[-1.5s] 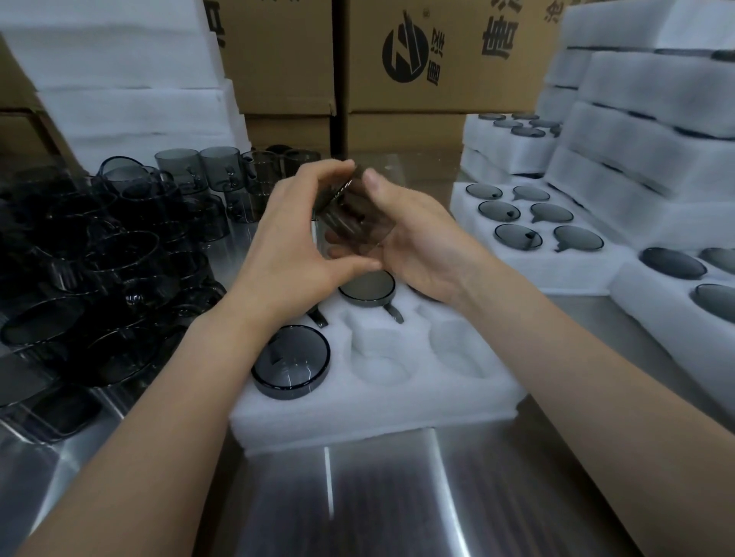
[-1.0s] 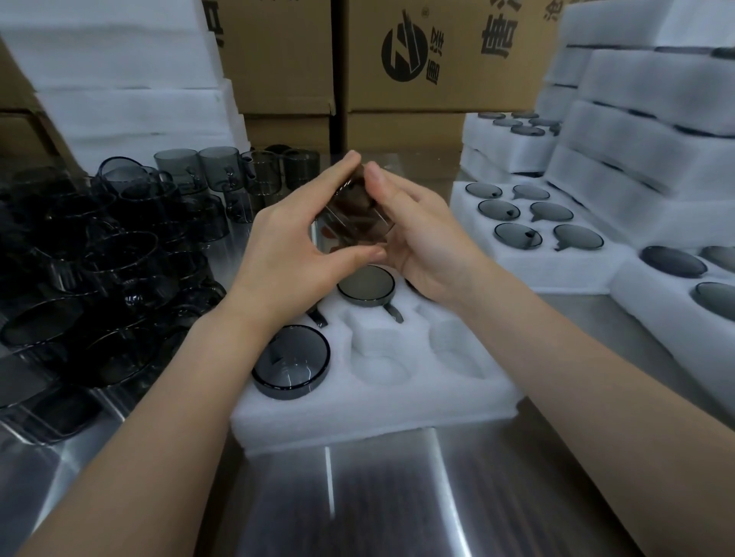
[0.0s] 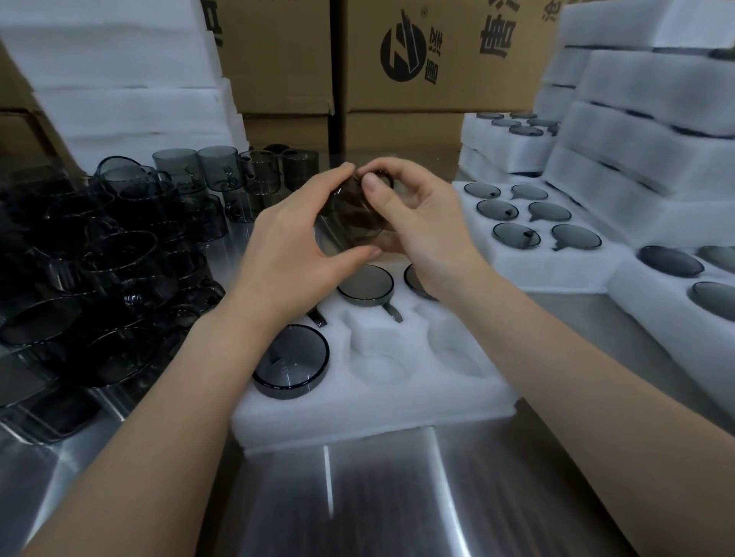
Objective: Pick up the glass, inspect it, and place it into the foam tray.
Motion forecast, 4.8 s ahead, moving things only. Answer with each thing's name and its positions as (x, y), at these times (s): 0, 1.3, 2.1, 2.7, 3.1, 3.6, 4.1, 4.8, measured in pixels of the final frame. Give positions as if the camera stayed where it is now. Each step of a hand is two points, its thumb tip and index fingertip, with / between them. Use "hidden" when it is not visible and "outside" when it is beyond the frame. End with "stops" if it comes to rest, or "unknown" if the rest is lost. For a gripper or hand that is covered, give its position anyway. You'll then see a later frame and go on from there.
smoky glass cup with handle: (355, 210) (364, 206) (346, 195) (364, 286) (377, 337) (363, 349) (380, 350) (380, 350)
left hand: (374, 249)/(350, 162) (358, 255)/(358, 170) (370, 229)/(324, 152) (281, 187)/(306, 195) (284, 207)/(311, 206) (299, 208)/(324, 213) (273, 226)/(286, 229) (191, 175)/(187, 157)
right hand: (365, 183)/(360, 174) (384, 169)/(362, 166) (368, 163)/(339, 185) (339, 266)/(365, 249) (338, 336)/(334, 304) (326, 365)/(350, 339) (371, 248)/(359, 265) (366, 263)/(355, 280)

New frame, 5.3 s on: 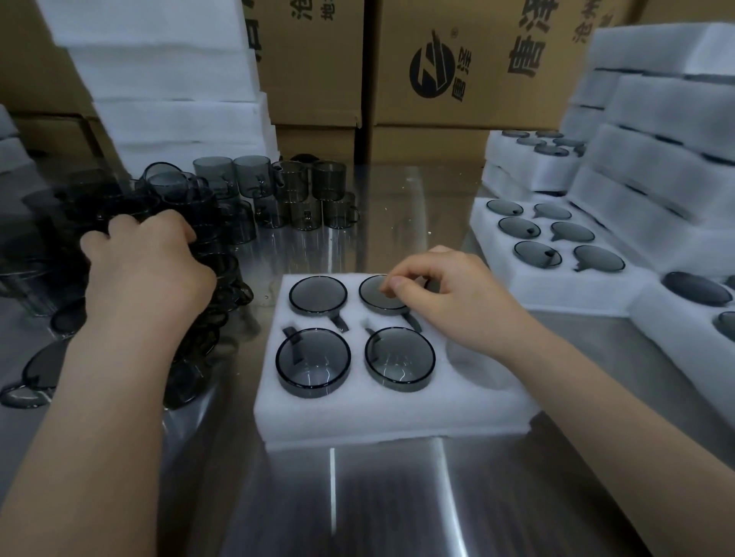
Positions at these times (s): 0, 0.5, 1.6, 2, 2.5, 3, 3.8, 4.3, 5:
smoky glass cup with handle: (172, 266) (206, 219) (405, 200) (392, 209) (412, 249) (406, 238) (409, 240) (399, 246) (392, 258)
left hand: (183, 270)/(178, 231) (199, 241)/(216, 178) (411, 219)/(364, 166) (403, 251)/(393, 191) (416, 286)/(427, 207) (404, 276)/(415, 207) (393, 271)/(351, 202) (429, 284)/(389, 221) (407, 291)/(419, 206)
right hand: (386, 279)/(376, 293) (387, 277)/(377, 293) (424, 208)/(390, 190) (414, 206)/(383, 194) (407, 202)/(421, 222) (381, 262)/(395, 194) (437, 213)/(420, 215) (396, 247)/(405, 207) (412, 230)/(424, 264)

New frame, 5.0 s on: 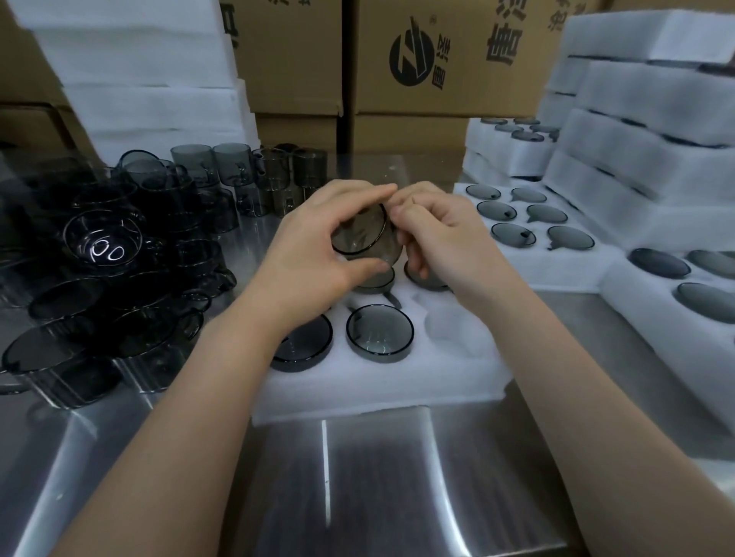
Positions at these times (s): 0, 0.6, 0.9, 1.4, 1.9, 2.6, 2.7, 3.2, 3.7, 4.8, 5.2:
smoky glass cup with handle: (367, 233) (368, 224) (372, 222) (361, 238) (362, 197) (375, 213) (368, 207) (377, 223) (374, 217) (385, 222) (384, 227)
left hand: (386, 270)/(395, 186) (371, 241)/(369, 168) (364, 227)/(371, 175) (380, 267)/(384, 188) (377, 225)/(342, 171) (394, 263)/(377, 190) (386, 251)/(371, 191) (390, 267)/(384, 188) (405, 258)/(381, 191) (422, 279)/(392, 157) (404, 261)/(392, 167)
right hand: (390, 210)/(402, 241) (417, 207)/(384, 213) (411, 209)/(388, 208) (385, 205)/(414, 253) (391, 195)/(368, 178) (400, 191)/(388, 184) (390, 206)/(374, 177) (399, 184)/(415, 207) (381, 198)/(368, 189) (405, 167)/(362, 194) (397, 180)/(373, 218)

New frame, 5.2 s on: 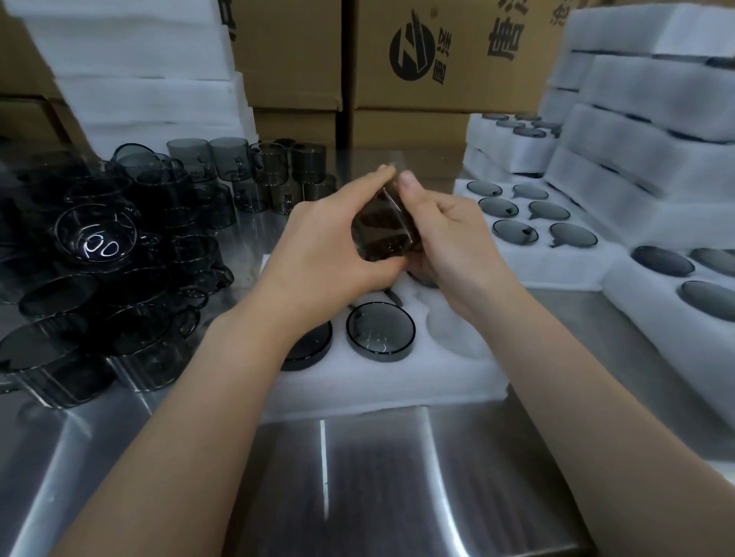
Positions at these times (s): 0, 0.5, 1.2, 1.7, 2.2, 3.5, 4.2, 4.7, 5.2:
smoky glass cup with handle: (385, 223) (397, 216) (392, 226) (388, 212) (382, 195) (464, 314) (443, 323) (457, 325) (457, 325)
left hand: (405, 258)/(393, 161) (402, 267)/(406, 133) (413, 261)/(400, 153) (405, 253)/(388, 133) (385, 200)/(371, 142) (292, 193)/(304, 171) (305, 235)/(321, 237) (302, 233)/(316, 238) (306, 243)/(308, 244)
right hand: (398, 174)/(373, 214) (405, 163)/(347, 181) (395, 177)/(386, 183) (409, 169)/(393, 183) (398, 172)/(373, 169) (418, 278)/(460, 286) (402, 321)/(400, 258) (390, 326)/(364, 281) (471, 407)/(443, 316)

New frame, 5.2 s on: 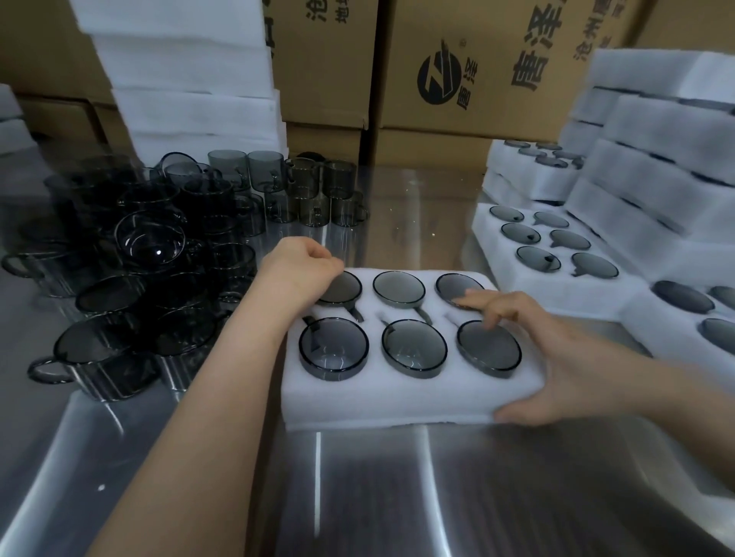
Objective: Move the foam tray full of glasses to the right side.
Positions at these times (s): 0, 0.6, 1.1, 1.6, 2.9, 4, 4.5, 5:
smoky glass cup with handle: (413, 347) (411, 275) (542, 171) (541, 192) stops
smoky glass cup with handle: (489, 347) (491, 297) (568, 192) (561, 214) stops
white foam tray with glasses: (411, 345) (413, 283) (556, 195) (560, 212) (568, 217) stops
empty white foam tray: hidden hidden hidden hidden hidden hidden (391, 281) (400, 308)
left hand: (339, 258)/(341, 258) (281, 179)/(300, 166) (319, 214)/(339, 200) (347, 245)/(363, 240) unknown
right hand: (499, 428)/(475, 338) (477, 359)/(508, 338) (537, 216)/(553, 212) (527, 239)/(570, 224) unknown

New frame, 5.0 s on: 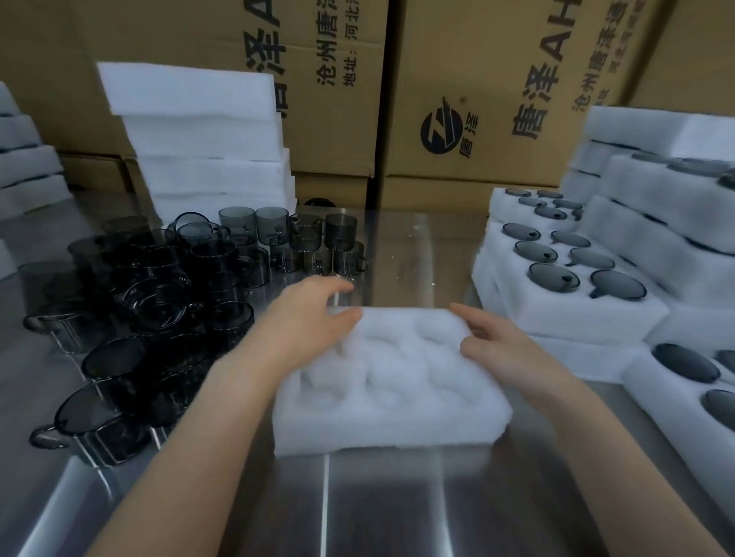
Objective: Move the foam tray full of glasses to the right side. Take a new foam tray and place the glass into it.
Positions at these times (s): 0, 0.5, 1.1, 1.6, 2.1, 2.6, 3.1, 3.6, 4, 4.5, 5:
empty white foam tray: (388, 374) (388, 376) (385, 370) (391, 373) (383, 407) stops
smoky glass cup with handle: (340, 231) (340, 231) (345, 230) (367, 228) (385, 296) (376, 307) (378, 313) (375, 320) (384, 327) (382, 310) (386, 324)
left hand: (357, 309)/(354, 284) (304, 330)/(336, 299) (315, 333)/(331, 298) (310, 336)/(329, 298) (384, 299)/(360, 266) (399, 329)/(366, 299) (403, 340)/(381, 310) (403, 358)/(387, 310) (394, 369)/(402, 297) (389, 352)/(390, 290) (395, 359)/(406, 287)
right hand: (459, 344)/(446, 303) (390, 258)/(378, 230) (351, 229)/(355, 224) (378, 220)/(381, 225) (396, 299)/(407, 301) (386, 313)/(387, 272) (388, 326)/(386, 293) (375, 342)/(385, 297) (378, 299)/(402, 305) (404, 327)/(395, 293) (392, 302)/(410, 306)

